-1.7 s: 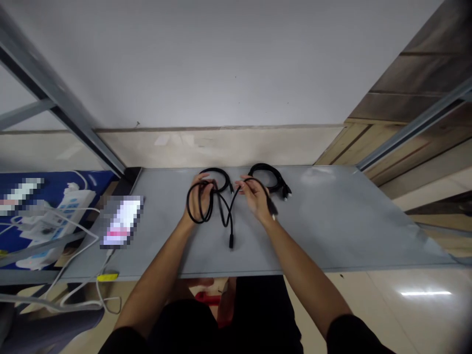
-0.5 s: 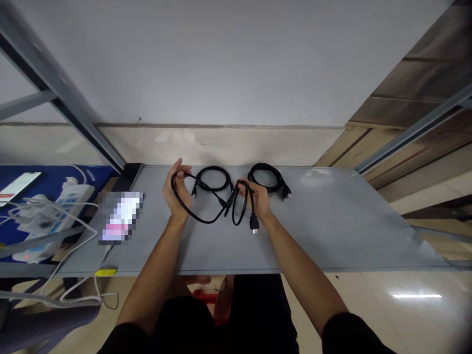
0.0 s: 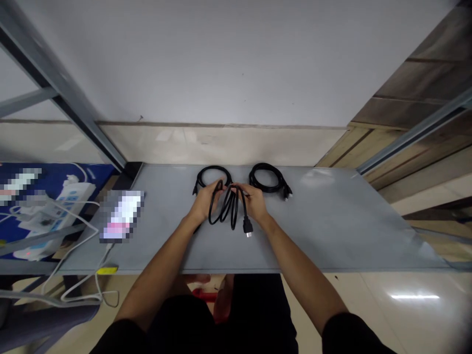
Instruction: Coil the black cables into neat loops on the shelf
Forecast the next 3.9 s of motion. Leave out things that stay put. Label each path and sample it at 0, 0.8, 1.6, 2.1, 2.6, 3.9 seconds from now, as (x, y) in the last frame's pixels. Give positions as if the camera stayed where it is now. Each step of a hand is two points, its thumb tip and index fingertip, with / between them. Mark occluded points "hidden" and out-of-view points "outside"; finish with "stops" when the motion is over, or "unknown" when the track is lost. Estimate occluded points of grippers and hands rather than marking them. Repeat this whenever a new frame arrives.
black HDMI cable: (229, 206) (226, 200) (225, 190) (223, 191) (218, 200) (226, 190)
left hand: (224, 189)/(227, 179) (213, 186)/(215, 184) (194, 168)/(192, 175) (195, 166)/(194, 172) (219, 179)/(213, 185) (213, 181)/(208, 174)

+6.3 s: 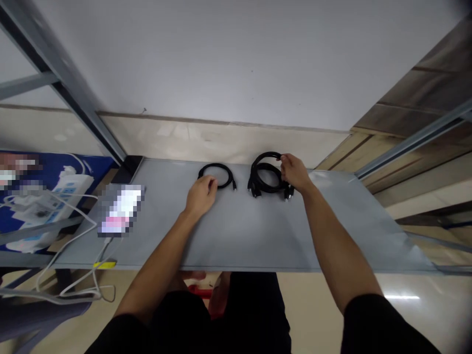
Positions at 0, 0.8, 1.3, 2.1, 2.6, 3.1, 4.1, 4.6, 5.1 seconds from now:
black HDMI cable: (216, 176) (215, 177) (224, 196) (218, 211) (212, 210) (211, 210) (214, 219) (207, 212) (220, 221)
left hand: (216, 182)/(218, 185) (213, 189)/(209, 184) (219, 214)/(215, 205) (227, 189)/(227, 187) (224, 190)/(217, 190) (226, 193)/(217, 190) (226, 202)/(223, 199) (207, 192)/(206, 191) (227, 204)/(228, 202)
right hand: (279, 155)/(274, 163) (276, 159)/(275, 158) (233, 186)/(229, 180) (227, 197)/(225, 197) (223, 261)/(216, 260) outside (225, 205)/(220, 204) (248, 193)/(247, 195) (227, 204)/(223, 198)

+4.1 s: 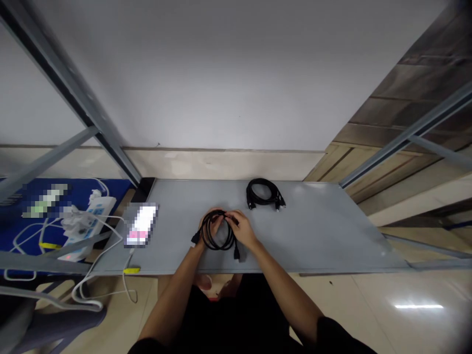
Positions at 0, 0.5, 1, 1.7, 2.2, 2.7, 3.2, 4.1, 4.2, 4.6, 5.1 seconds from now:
black HDMI cable: (218, 230) (212, 224) (223, 231) (220, 226) (226, 232) (216, 228) (215, 229) (218, 245) (225, 239) (223, 229) (225, 230)
left hand: (227, 216)/(225, 213) (211, 208)/(210, 206) (228, 217)/(229, 215) (203, 195)/(203, 189) (227, 215)/(229, 217) (198, 202)/(199, 206) (184, 200)/(187, 203) (213, 227)/(217, 219) (208, 224)/(212, 213) (209, 229)/(211, 223) (211, 232)/(214, 226)
right hand: (226, 218)/(223, 217) (245, 207)/(245, 208) (228, 217)/(225, 211) (233, 213)/(229, 213) (231, 221)/(223, 213) unknown

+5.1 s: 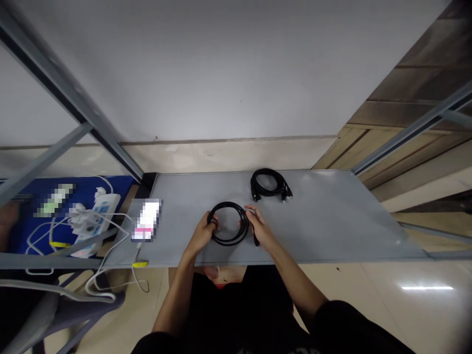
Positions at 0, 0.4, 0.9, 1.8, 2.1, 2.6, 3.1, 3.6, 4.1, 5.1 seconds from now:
black HDMI cable: (268, 181) (268, 181) (268, 181) (268, 181) (268, 181) (268, 181) (268, 181) (268, 181) (265, 182) (227, 225)
black HDMI cable: (229, 223) (230, 228) (231, 227) (232, 228) (230, 227) (228, 225) (233, 218) (231, 216) (226, 191) (222, 185)
left hand: (215, 225)/(217, 220) (222, 211)/(227, 210) (222, 209)/(226, 210) (225, 214)/(225, 210) (223, 211)/(230, 207) (221, 208)/(228, 205) (221, 214)/(224, 200) (216, 216)/(228, 197) (218, 185)/(224, 175) (230, 206)/(232, 199)
right hand: (244, 211)/(242, 210) (238, 215)/(236, 211) (237, 209)/(235, 216) (232, 208)/(230, 212) (237, 208)/(236, 210) (238, 212)/(238, 215) (238, 207)/(234, 206) (238, 215)/(230, 200) (272, 174)/(268, 170) (233, 207)/(231, 207)

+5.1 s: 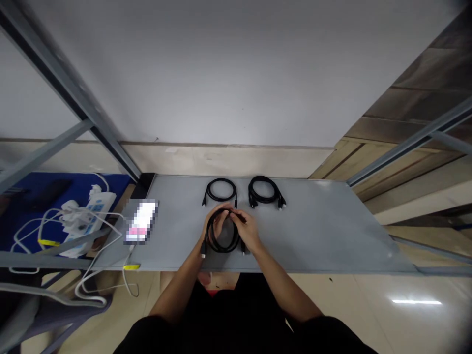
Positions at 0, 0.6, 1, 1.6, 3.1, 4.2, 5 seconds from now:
black HDMI cable: (223, 230) (217, 237) (217, 234) (223, 238) (217, 232) (215, 245) (223, 232)
left hand: (227, 211)/(229, 204) (225, 217)/(224, 212) (219, 215)/(222, 208) (229, 224)/(233, 214) (188, 202)/(190, 205) (218, 235)/(221, 218) (210, 224)/(211, 225)
right hand: (230, 213)/(228, 212) (228, 218)/(228, 220) (232, 215)/(228, 214) (228, 222)/(223, 221) (271, 206)/(266, 214) (233, 240)/(242, 245) (236, 221)/(240, 222)

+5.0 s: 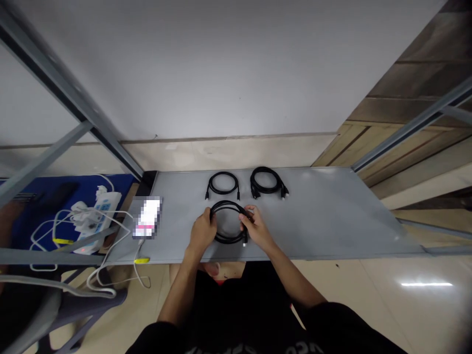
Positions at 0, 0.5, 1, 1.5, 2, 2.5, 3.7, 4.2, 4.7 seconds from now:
black HDMI cable: (227, 222) (229, 222) (228, 222) (233, 218) (234, 224) (231, 218) (232, 217) (228, 217) (226, 187)
left hand: (214, 216)/(215, 218) (217, 210)/(221, 208) (218, 210)/(220, 203) (219, 210)/(221, 203) (217, 223)/(224, 208) (214, 214)/(218, 207) (222, 221)/(220, 206) (211, 221)/(217, 203) (214, 209)/(212, 199)
right hand: (239, 212)/(243, 213) (240, 209)/(241, 208) (240, 217)/(237, 208) (240, 214)/(234, 198) (234, 207)/(236, 209) (240, 202)/(237, 204) (238, 201)/(235, 204) (232, 202)/(229, 203) (231, 172)/(230, 176)

